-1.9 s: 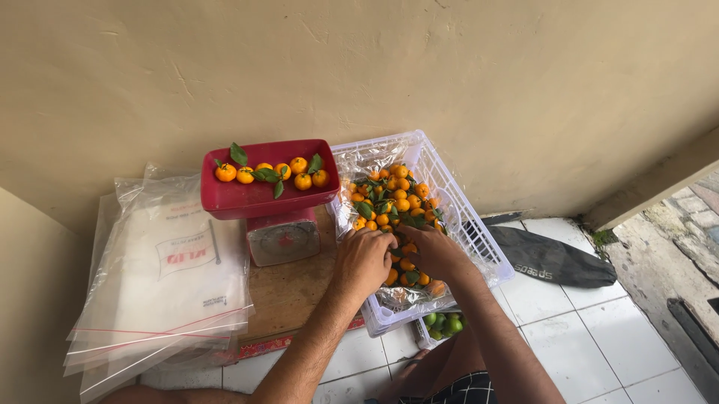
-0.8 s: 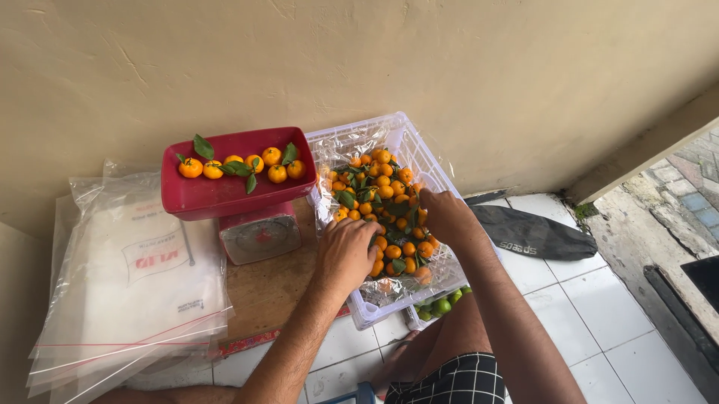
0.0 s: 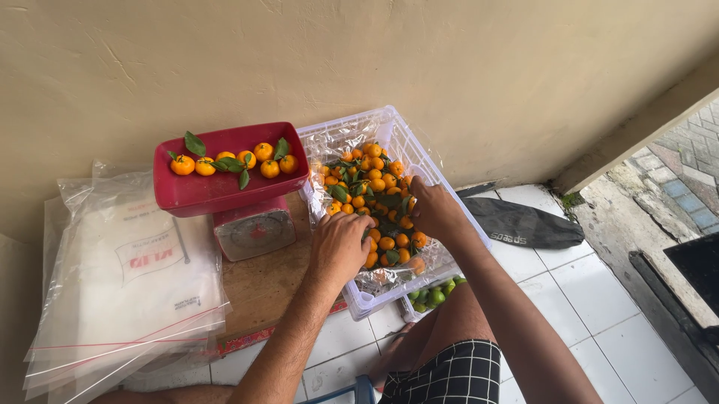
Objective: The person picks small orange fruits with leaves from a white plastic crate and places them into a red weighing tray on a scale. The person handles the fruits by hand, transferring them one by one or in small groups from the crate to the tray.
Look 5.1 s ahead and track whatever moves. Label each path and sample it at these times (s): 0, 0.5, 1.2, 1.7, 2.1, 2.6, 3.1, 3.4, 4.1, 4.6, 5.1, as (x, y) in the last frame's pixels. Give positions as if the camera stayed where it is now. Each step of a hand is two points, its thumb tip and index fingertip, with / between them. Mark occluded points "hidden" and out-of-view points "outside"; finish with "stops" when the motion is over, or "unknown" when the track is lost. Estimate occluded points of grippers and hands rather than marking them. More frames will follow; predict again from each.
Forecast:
small orange fruit: hidden (369, 204) (360, 213) (357, 212) (353, 211) (350, 211) (332, 219) (269, 216) (205, 171) (209, 185) (222, 182)
small orange fruit with leaf: hidden hidden hidden (393, 217) (393, 216) (408, 211) (402, 218) (365, 201) (259, 154) (245, 177) (247, 175)
left hand: (368, 238)/(372, 226) (372, 212)/(372, 195) (368, 217)/(365, 202) (369, 215)/(366, 205) (368, 209)/(367, 208) (367, 212)/(364, 200) (344, 228)/(337, 209) (274, 229)/(269, 204) (196, 181)/(201, 161) (201, 182)/(206, 175) (216, 184)/(217, 181)
right hand: (415, 215)/(414, 191) (382, 214)/(385, 189) (373, 212)/(369, 209) (375, 212)/(373, 204) (375, 213)/(371, 206) (392, 201)/(386, 187) (377, 207)/(373, 203) (372, 214)/(364, 208) (257, 136)/(249, 127) (241, 160)/(233, 158) (276, 166)/(264, 153)

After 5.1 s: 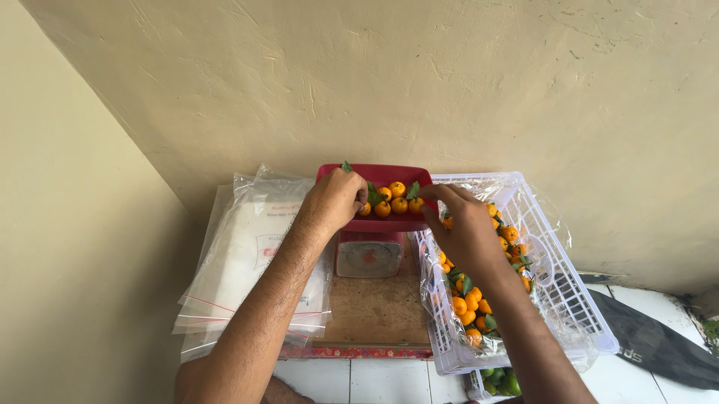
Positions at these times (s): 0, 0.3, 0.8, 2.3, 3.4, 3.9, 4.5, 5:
pair of orange fruits on a leafy stem: hidden hidden hidden (488, 272) (495, 271) (331, 185) (279, 201) (369, 218)
small orange fruit with leaf: hidden hidden hidden hidden (534, 264) (424, 194) (351, 200) (349, 202)
left hand: (361, 209)/(362, 207) (368, 208)/(370, 200) (474, 278)/(486, 266) (487, 279)/(496, 259) (494, 279)/(500, 262) (335, 202)/(329, 173) (279, 218)/(259, 180) (368, 237)/(357, 199)
right hand: (424, 208)/(418, 195) (518, 245)/(512, 231) (532, 278)/(526, 267) (510, 298)/(514, 274) (530, 275)/(536, 257) (421, 212)/(419, 185) (352, 209)/(335, 192) (379, 224)/(373, 193)

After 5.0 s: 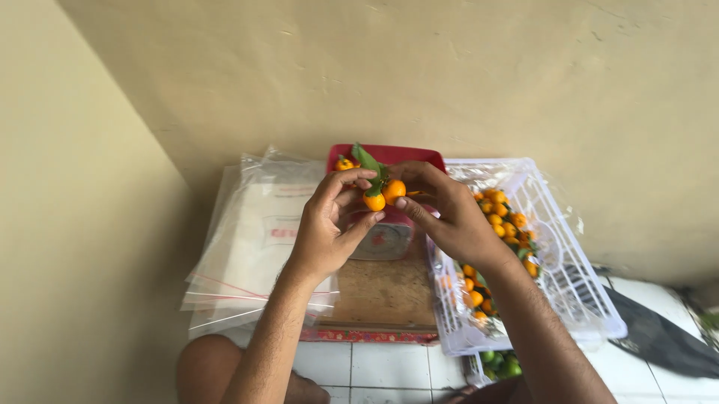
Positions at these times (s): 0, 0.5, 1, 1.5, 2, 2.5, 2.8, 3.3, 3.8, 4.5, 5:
pair of orange fruits on a leafy stem: (384, 195) (548, 243) hidden hidden hidden hidden hidden hidden hidden hidden hidden
small orange fruit: hidden hidden hidden hidden hidden hidden (494, 249) (469, 235) (346, 174) (342, 178) (340, 182)
left hand: (382, 215)/(372, 176) (489, 257)/(501, 233) (474, 262)/(480, 254) (470, 270)/(475, 263) (465, 272)/(467, 269) (489, 257)/(490, 248) (493, 255)/(496, 246) (470, 249)/(467, 225) (350, 183)/(343, 171) (342, 178)/(343, 161) (341, 183)/(340, 165)
right hand: (394, 201)/(389, 170) (547, 252)/(550, 231) (531, 289)/(526, 276) (503, 291)/(495, 276) (509, 286)/(503, 277) (493, 286)/(487, 271) (487, 289)/(488, 270) (481, 294)/(478, 277) stops

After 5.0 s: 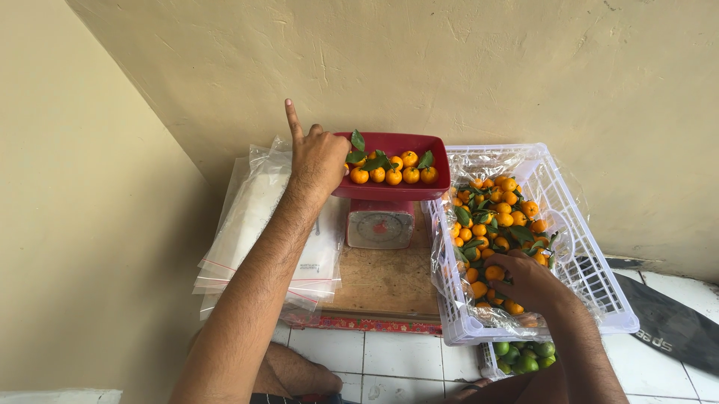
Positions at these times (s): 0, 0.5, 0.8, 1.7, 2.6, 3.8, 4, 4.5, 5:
small orange fruit: hidden hidden hidden (504, 252) (523, 229) (437, 202) (440, 165) (434, 181) (431, 183)
left hand: (346, 170)/(345, 152) (339, 161)/(342, 150) (342, 165)/(345, 155) (351, 170)/(352, 155) (430, 207)/(436, 194) (421, 217)/(429, 185) (396, 201)/(406, 183) (391, 193)/(406, 182) (388, 191)/(401, 177)
right hand: (490, 281)/(488, 266) (492, 280)/(487, 266) (492, 281)/(488, 265) (500, 264)/(496, 240) (515, 240)/(522, 218) (452, 204)/(443, 190) (454, 160)/(445, 150) (439, 176)/(435, 172) (443, 177)/(439, 168)

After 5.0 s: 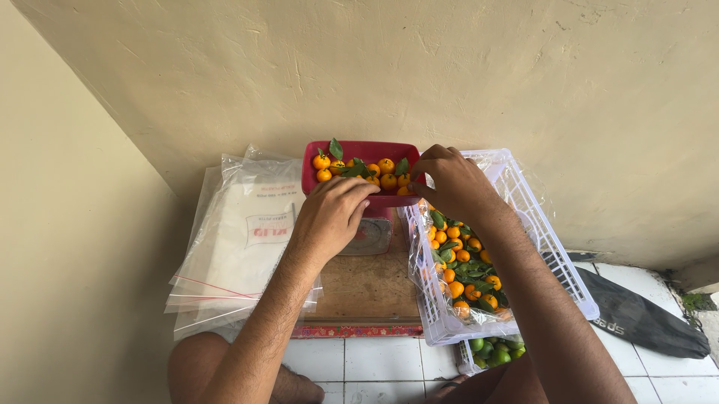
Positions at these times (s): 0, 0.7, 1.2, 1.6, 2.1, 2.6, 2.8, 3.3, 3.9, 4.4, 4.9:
small orange fruit: hidden hidden hidden hidden hidden hidden (494, 213) (497, 197) (405, 180) (387, 187) (388, 193)
left hand: (364, 201)/(376, 187) (474, 254)/(482, 245) (458, 258)/(460, 250) (464, 259)/(467, 247) (467, 249)/(463, 203) (464, 250)/(462, 205) (464, 250)/(463, 204) (464, 250)/(465, 209) (363, 202)/(367, 190) (332, 205)/(336, 193) (337, 205)/(341, 191)
right hand: (416, 186)/(412, 177) (496, 239)/(491, 228) (477, 211)/(470, 203) (496, 197)/(489, 188) (488, 207)/(479, 198) (484, 205)/(476, 191) (501, 221)/(488, 206) (505, 207)/(498, 185) (412, 192)/(402, 169) (396, 193)/(378, 182) (410, 181)/(397, 169)

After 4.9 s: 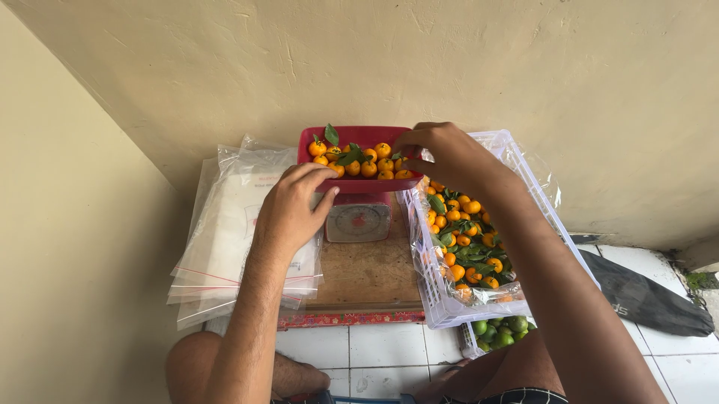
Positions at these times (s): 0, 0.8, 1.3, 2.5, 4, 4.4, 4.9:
small orange fruit: hidden hidden hidden (463, 206) (370, 174) stops
left hand: (333, 189)/(337, 175) (475, 250)/(475, 241) (475, 248)/(476, 229) (466, 218)/(463, 199) (320, 218)/(314, 223) (411, 233)/(410, 232) (472, 247)/(457, 239)
right hand: (407, 163)/(394, 151) (485, 211)/(479, 196) (480, 206)/(478, 189) (469, 208)/(464, 191) (372, 169)/(367, 165) (472, 175)/(467, 170) (478, 189)/(470, 178)

